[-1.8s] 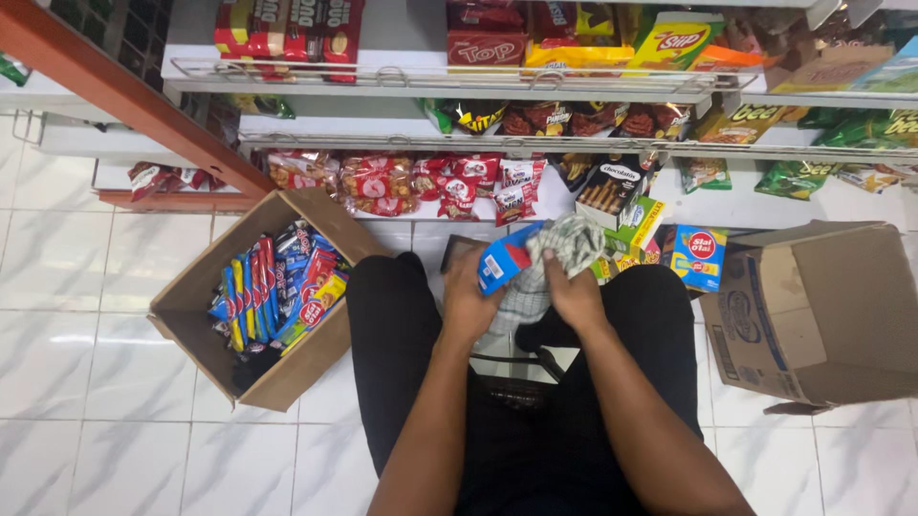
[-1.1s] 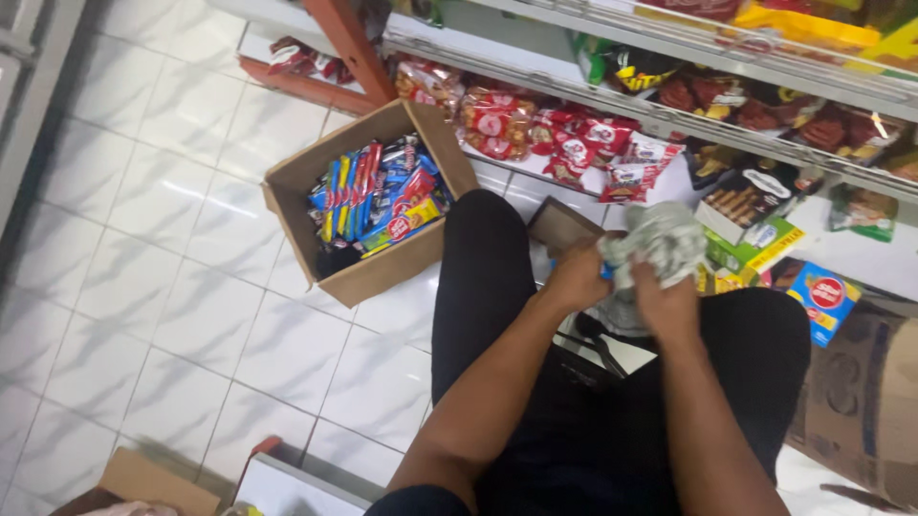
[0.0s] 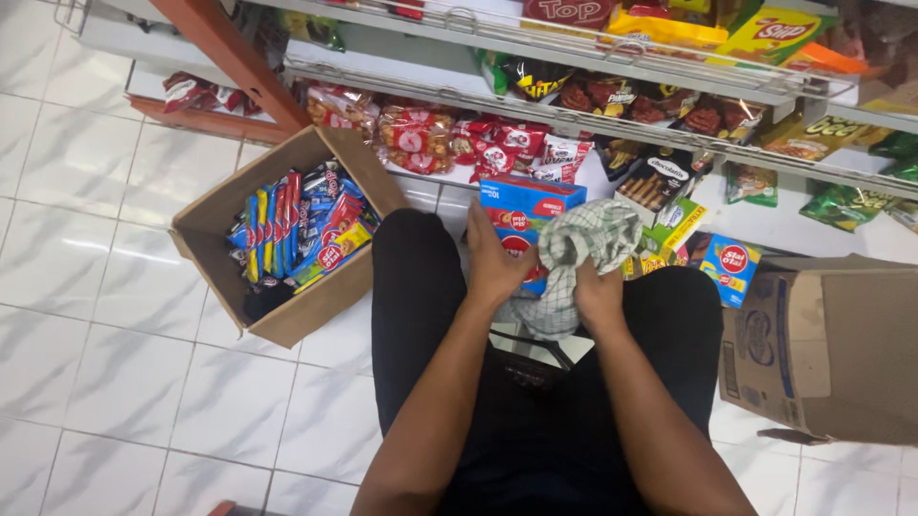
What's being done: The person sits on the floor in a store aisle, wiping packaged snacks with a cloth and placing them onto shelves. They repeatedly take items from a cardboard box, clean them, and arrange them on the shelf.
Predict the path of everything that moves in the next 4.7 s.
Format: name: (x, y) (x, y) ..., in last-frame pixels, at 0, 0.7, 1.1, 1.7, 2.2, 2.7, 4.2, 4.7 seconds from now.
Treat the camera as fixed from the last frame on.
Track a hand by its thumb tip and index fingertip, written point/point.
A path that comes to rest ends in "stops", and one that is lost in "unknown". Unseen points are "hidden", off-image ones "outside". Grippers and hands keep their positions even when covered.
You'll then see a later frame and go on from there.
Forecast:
blue and red Slai O'lai box: (528, 226) (501, 192) (313, 151) (541, 191) (572, 218) (575, 214) (540, 231) (534, 219)
white and green checked cloth: (581, 255) (532, 263) (472, 302) (423, 314) (446, 300) (444, 293) (435, 299) (428, 300)
left hand: (540, 243)/(473, 199) (493, 218)/(489, 194) (296, 247)/(287, 179) (515, 214)/(511, 186) (539, 243)/(535, 225) (536, 235)/(535, 222) (524, 218)/(518, 202) (517, 230)/(519, 210)
right hand: (583, 256)/(581, 238) (541, 283)/(540, 261) (439, 386)/(440, 318) (511, 312)/(518, 305) (556, 284)/(584, 245) (537, 273)/(568, 228) (588, 261)/(577, 255) (533, 283)/(538, 259)

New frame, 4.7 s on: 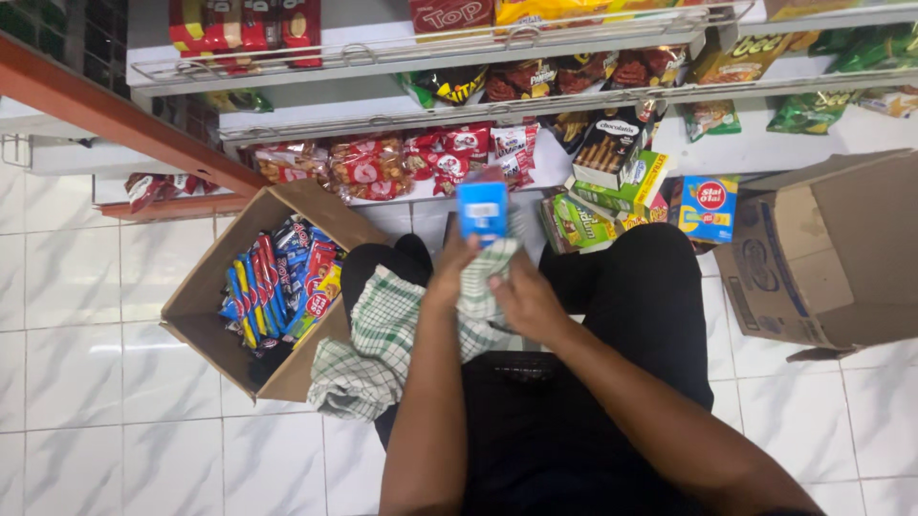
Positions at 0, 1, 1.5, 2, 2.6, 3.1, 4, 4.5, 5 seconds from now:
blue and red Slai O'lai box: (483, 215) (466, 219) (496, 215) (491, 209) (477, 203) (475, 199) (510, 238) (482, 214) (520, 179)
white and green checked cloth: (402, 322) (396, 331) (394, 328) (404, 322) (406, 313) (397, 323) (400, 324) (380, 405) (380, 405)
left hand: (468, 230)/(469, 210) (437, 231)/(464, 225) (473, 236)/(474, 212) (478, 238)/(468, 206) (467, 251)/(454, 204) (472, 242)/(449, 202) (495, 258)/(494, 222) (445, 218)/(452, 208) (461, 199)/(444, 171)
right hand: (495, 277)/(495, 252) (491, 285)/(492, 249) (490, 283)/(498, 250) (505, 262)/(522, 218) (534, 245)/(547, 207) (517, 259)/(531, 234) (547, 231)/(561, 223) (546, 235)/(543, 208) (573, 218)/(568, 207)

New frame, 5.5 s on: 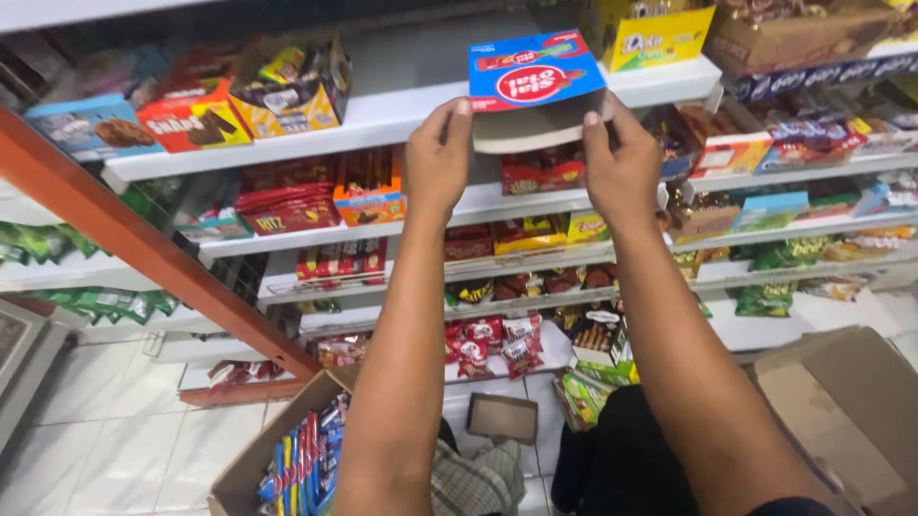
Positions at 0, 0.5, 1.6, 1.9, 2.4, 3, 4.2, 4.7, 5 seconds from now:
blue and red Slai O'lai box: (534, 86) (500, 96) hidden hidden hidden hidden hidden hidden hidden
small empty brown Top carton: (502, 419) (502, 419) (502, 419) (502, 419) (502, 419) (454, 392) (657, 362) stops
green snack carton: (584, 398) (584, 398) (584, 398) (584, 398) (584, 398) (584, 398) (572, 415) (580, 412) (590, 400)
left hand: (470, 116)/(464, 108) (455, 136)/(451, 129) (468, 478)/(456, 472) (463, 461)/(460, 457) (465, 458)/(447, 450) (465, 458)/(457, 460) outside outside (475, 485)/(465, 479)
right hand: (590, 120)/(594, 93) (555, 116)/(568, 79) (493, 409)/(494, 410) (483, 472)/(489, 468) (486, 494)/(492, 485) (488, 436)/(494, 436) (521, 454)/(516, 441) (559, 447)/(572, 442) (566, 447)/(565, 456)

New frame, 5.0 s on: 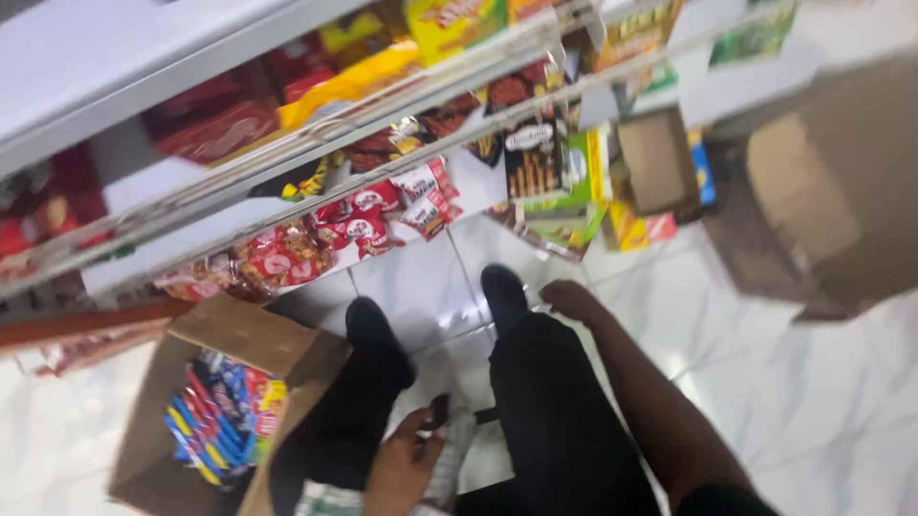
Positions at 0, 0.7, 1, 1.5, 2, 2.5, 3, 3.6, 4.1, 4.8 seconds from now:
white and green checked cloth: (337, 499) (337, 499) (337, 499) (337, 499) (337, 499) (337, 499) (337, 499) (337, 499) (363, 482) outside
cardboard box full of snack packets: (222, 413) (237, 417) (252, 389) (353, 344) (429, 308) (445, 278) (416, 320) (451, 309) stops
left hand: (444, 436)/(431, 416) (302, 433)/(308, 427) (274, 454)/(282, 446) (295, 444)/(299, 439) (350, 481)/(352, 467) (390, 426)/(389, 411) (399, 429)/(396, 423) (416, 376)/(408, 372) outside (432, 378)/(426, 367)
right hand: (538, 298)/(537, 301) (293, 355)/(293, 321) (315, 333)/(321, 329) (449, 308)/(466, 302) (426, 316)/(442, 306) (462, 366)/(471, 352) (476, 465)/(472, 450) (472, 390)/(476, 383) (450, 316)/(450, 321) (439, 286)/(441, 277)

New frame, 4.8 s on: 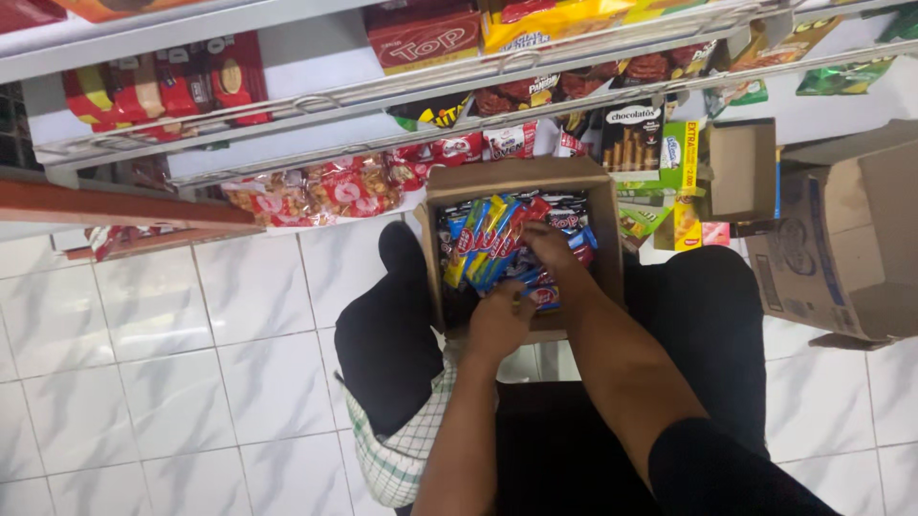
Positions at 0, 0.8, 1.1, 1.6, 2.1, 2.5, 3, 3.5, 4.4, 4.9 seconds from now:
white and green checked cloth: (399, 444) (399, 444) (436, 427) outside outside outside (573, 474) outside outside (457, 512)
red and blue snack packet: hidden (488, 263) (430, 285) (429, 426) outside (372, 395) (344, 432) outside (551, 301) (493, 282)
left hand: (528, 299)/(520, 290) (497, 264)/(496, 252) (435, 280)/(442, 269) (435, 462)/(451, 419) outside (368, 405)/(364, 377) (364, 439)/(357, 434) outside (531, 291)/(549, 266) (451, 286)/(499, 253)
right hand: (518, 230)/(518, 224) (525, 241)/(516, 240) (491, 340)/(489, 331) (514, 345)/(510, 328) unknown

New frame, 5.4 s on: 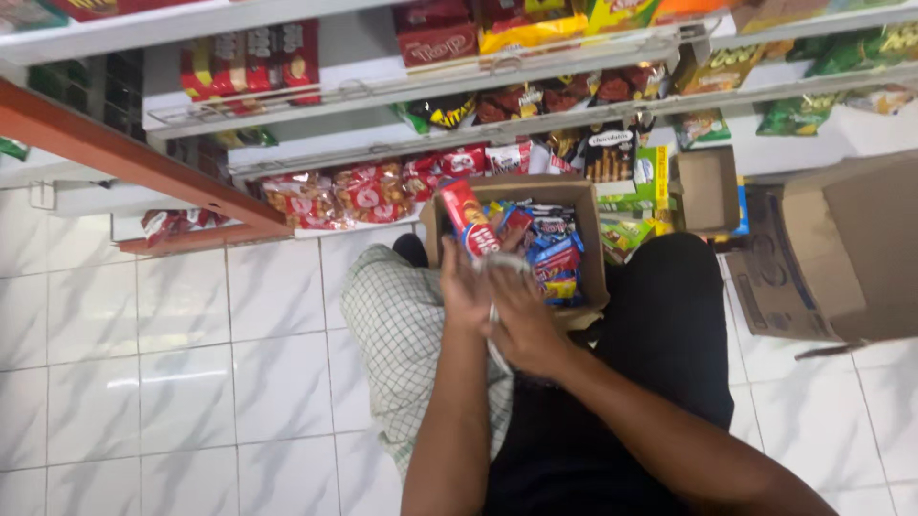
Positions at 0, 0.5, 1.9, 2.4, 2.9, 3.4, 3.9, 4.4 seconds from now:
red and blue snack packet: (473, 234) (476, 234) (504, 248) (502, 252) (501, 251) (498, 253) (499, 239) (504, 239)
left hand: (437, 240)/(475, 214) (442, 233)/(486, 214) (473, 238)/(501, 227) (475, 240)/(501, 230) (482, 240)/(499, 230) (474, 238)/(500, 229) (464, 238)/(499, 222) (469, 242)/(505, 229)
right hand: (480, 329)/(486, 275) (472, 335)/(481, 278) (490, 293)/(507, 240) stops

